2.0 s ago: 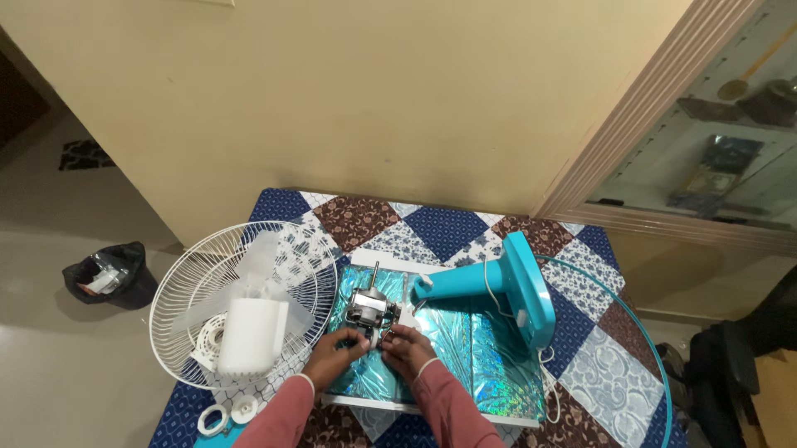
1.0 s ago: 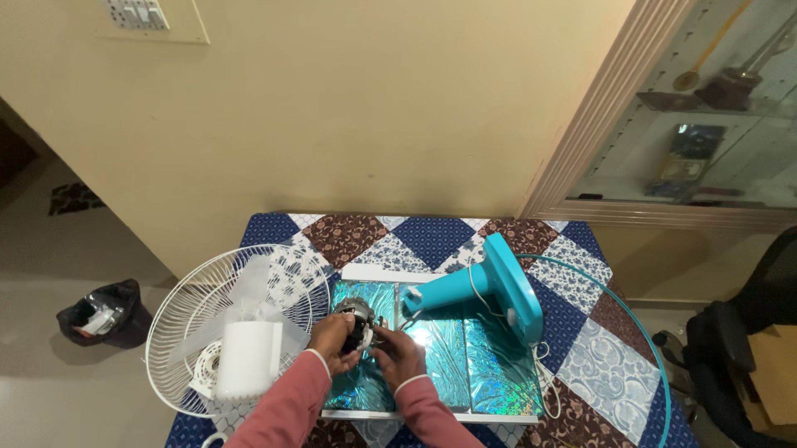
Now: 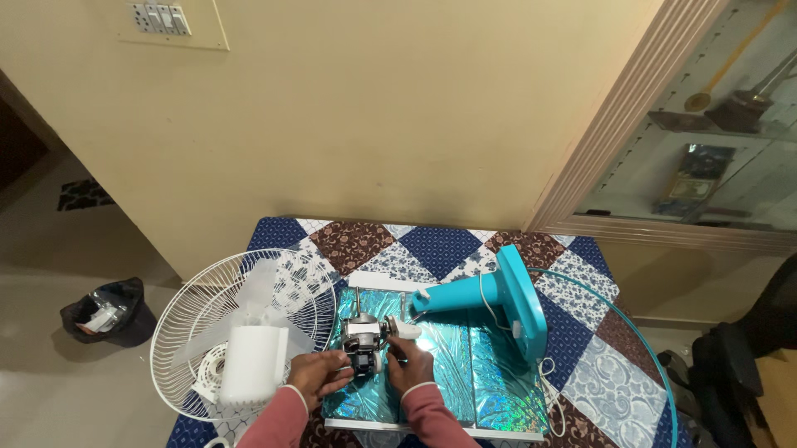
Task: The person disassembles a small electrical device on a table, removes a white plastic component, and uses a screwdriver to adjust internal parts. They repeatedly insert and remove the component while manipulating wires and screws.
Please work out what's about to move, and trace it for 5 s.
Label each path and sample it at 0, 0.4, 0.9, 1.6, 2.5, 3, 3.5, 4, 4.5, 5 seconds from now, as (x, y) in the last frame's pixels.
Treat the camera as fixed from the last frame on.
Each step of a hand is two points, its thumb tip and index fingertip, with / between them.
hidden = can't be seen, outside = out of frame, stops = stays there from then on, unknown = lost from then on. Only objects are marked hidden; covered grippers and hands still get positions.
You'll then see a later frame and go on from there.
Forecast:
left hand: (341, 357)/(343, 357) (369, 359)/(369, 357) (410, 353)/(409, 356) (425, 357)/(425, 366) (375, 347)/(378, 359) (356, 349)/(346, 357) (389, 368)/(335, 340) (379, 354)/(353, 344) (385, 352)/(373, 361) (379, 342)/(374, 358)
right hand: (389, 355)/(389, 338) (388, 373)/(387, 350) (414, 364)/(412, 357) (429, 373)/(430, 366) (435, 385)/(440, 378) (444, 384)/(447, 374) (424, 378)/(425, 370) (407, 351)/(419, 311) (405, 345)/(408, 333) (407, 349)/(412, 331)

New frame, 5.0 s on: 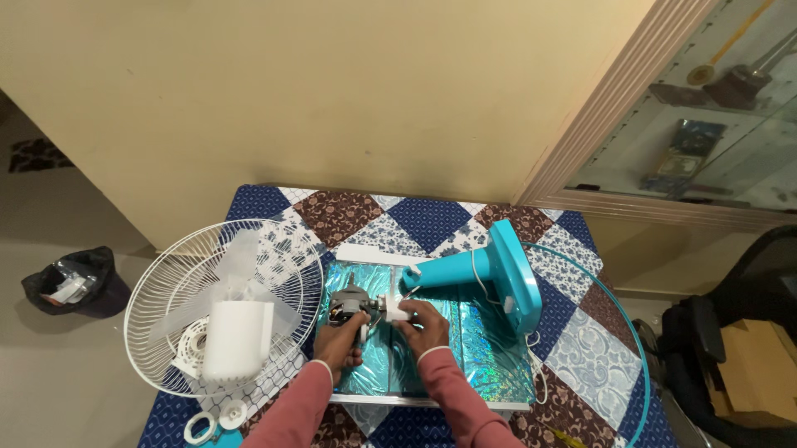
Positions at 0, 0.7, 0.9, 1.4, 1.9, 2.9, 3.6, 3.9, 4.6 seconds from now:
metal fan motor with white bracket: (349, 306) (356, 304) (355, 304) (345, 296) (348, 294) (351, 293) (351, 290) (355, 293) (346, 288)
left hand: (369, 318)/(362, 335) (371, 331)/(350, 319) (370, 331)/(354, 319) (361, 316)/(355, 318) (364, 316)/(358, 320) (367, 316)/(360, 318) (366, 316)/(360, 316) (368, 319)/(361, 316) (363, 312)/(358, 308)
right hand: (396, 325)/(402, 308) (413, 295)/(410, 291) (412, 289)/(407, 284) (404, 307)/(403, 295) (394, 321)/(417, 282) (380, 318)/(377, 267) (391, 320)/(381, 280) (402, 320)/(384, 283) (392, 317)/(386, 277)

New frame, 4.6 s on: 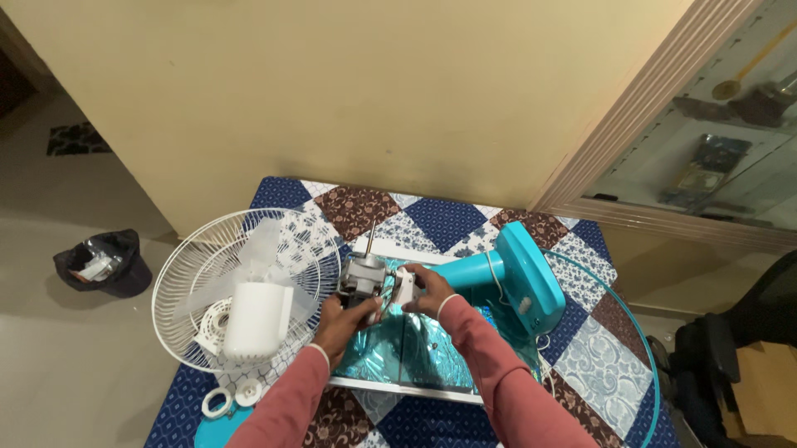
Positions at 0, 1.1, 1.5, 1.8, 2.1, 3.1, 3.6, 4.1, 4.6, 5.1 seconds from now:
metal fan motor with white bracket: (362, 277) (359, 280) (349, 279) (357, 277) (355, 280) (349, 285) stops
teal fan base stand: (506, 273) (504, 273) (508, 277) (510, 280) (512, 280) (492, 273) (457, 275) (461, 269) (478, 277) (478, 277)
right hand: (404, 309)/(400, 270) (454, 298)/(445, 251) (457, 297)/(452, 259) (459, 301)/(453, 262) (459, 300)/(454, 261) (531, 272)/(534, 257) (491, 302)/(490, 282) (498, 325)/(495, 306) (523, 329)/(523, 307) (512, 355)/(519, 338)

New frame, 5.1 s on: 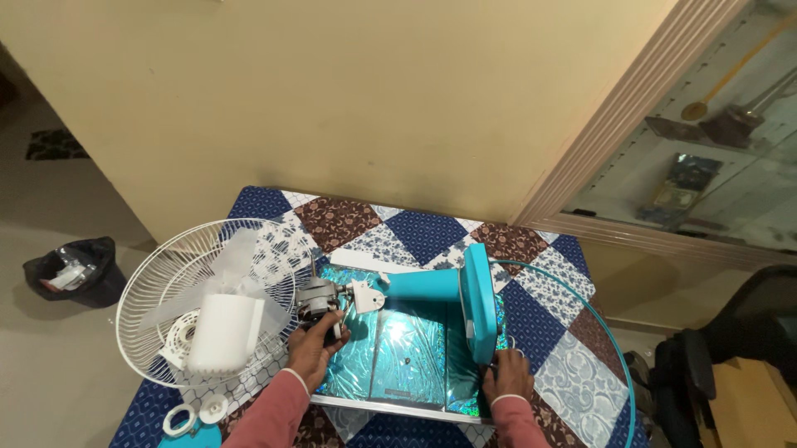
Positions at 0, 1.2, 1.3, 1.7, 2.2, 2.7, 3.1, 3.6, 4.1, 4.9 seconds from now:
metal fan motor with white bracket: (318, 300) (314, 307) (314, 307) (307, 315) (312, 322) (328, 326) (328, 317) (329, 305) (328, 300) (323, 295)
teal fan base stand: (455, 292) (455, 292) (455, 292) (460, 296) (467, 296) (480, 302) (492, 300) (491, 301) (490, 302) (493, 308)
left hand: (338, 317)/(334, 316) (335, 324)/(329, 323) (335, 324)/(330, 325) (326, 334)/(321, 336) (329, 344)/(325, 343) (344, 345)/(338, 346) (344, 330)/(344, 333) (347, 321)/(346, 322) (346, 317)/(346, 319) (343, 314)/(338, 307)
right hand: (489, 372)/(497, 355) (520, 256)/(530, 241) (482, 273)/(481, 261) (383, 329)/(377, 304) (380, 318)/(384, 286) (401, 327)/(391, 297) (411, 319)/(398, 289) (410, 320)/(395, 291) (410, 319)/(400, 281) (421, 308)/(414, 266)

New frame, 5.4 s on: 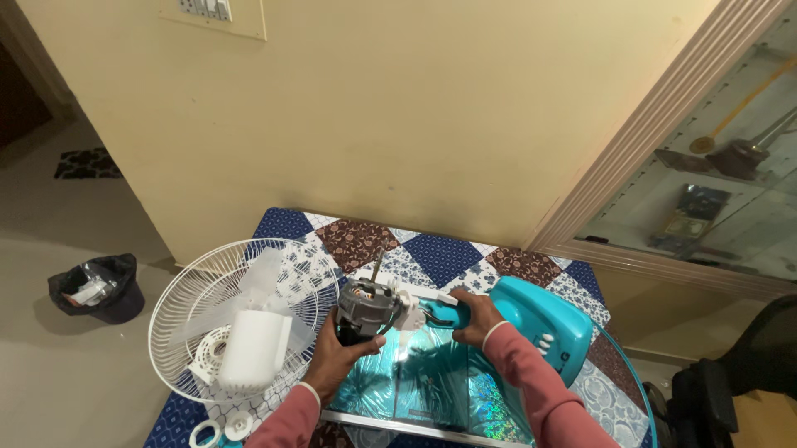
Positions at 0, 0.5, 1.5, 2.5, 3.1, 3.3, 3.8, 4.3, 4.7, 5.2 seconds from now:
metal fan motor with white bracket: (364, 312) (366, 311) (353, 329) (353, 325) (363, 337) (365, 340) (359, 346) stops
teal fan base stand: (519, 322) (504, 300) (505, 308) (500, 324) (505, 333) (507, 333) (499, 325) (498, 334) (501, 339) (500, 341)
left hand: (382, 339)/(358, 305) (384, 342)/(363, 309) (368, 359)/(355, 330) (363, 359)/(351, 316) (377, 374)/(358, 325) (381, 372)/(359, 336) (380, 372)/(370, 358) (380, 373)/(372, 371) (377, 367)/(374, 368) (373, 363)/(375, 366)
right hand: (455, 334)/(449, 299) (461, 322)/(441, 294) (455, 330)/(421, 314) (439, 341)/(405, 301) (427, 353)/(419, 297) (425, 353)/(424, 307) (420, 361)/(416, 320) (424, 368)/(422, 335) (417, 372)/(417, 335) (394, 371)/(385, 325)

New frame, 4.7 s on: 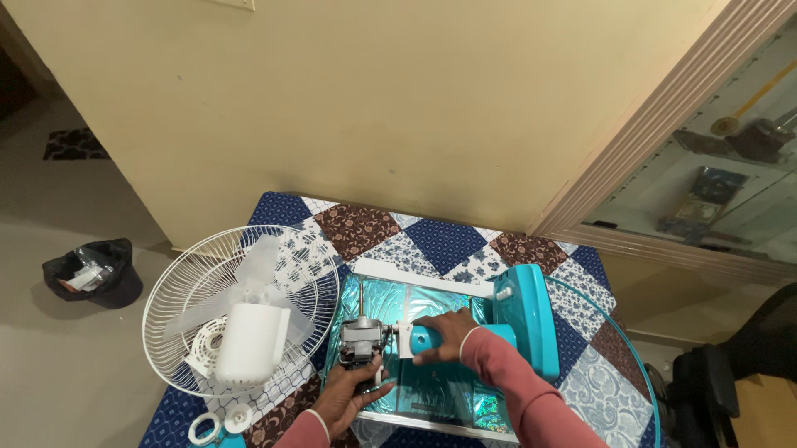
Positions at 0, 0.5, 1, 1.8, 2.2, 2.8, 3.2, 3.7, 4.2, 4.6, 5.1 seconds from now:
metal fan motor with white bracket: (361, 341) (359, 342) (361, 345) (362, 339) (361, 340) (367, 324) (366, 320) (338, 314) (347, 322) (349, 326) (351, 327)
left hand: (377, 361)/(374, 361) (373, 356)/(375, 359) (370, 365)/(372, 369) (366, 330)/(368, 353) (366, 334)/(369, 354) (373, 339)/(374, 356) (370, 335)/(373, 350) (338, 328)/(350, 343) (351, 340)/(351, 345) (351, 342)/(354, 349) (353, 335)/(360, 354)
right hand: (418, 365)/(418, 326) (395, 365)/(385, 318) (394, 348)/(390, 337) (392, 366)/(388, 335) (394, 373)/(386, 343) (419, 357)/(417, 318) (413, 364)/(415, 311) (426, 352)/(418, 295) (429, 359)/(421, 305) (395, 350)/(404, 306) (392, 356)/(387, 309)

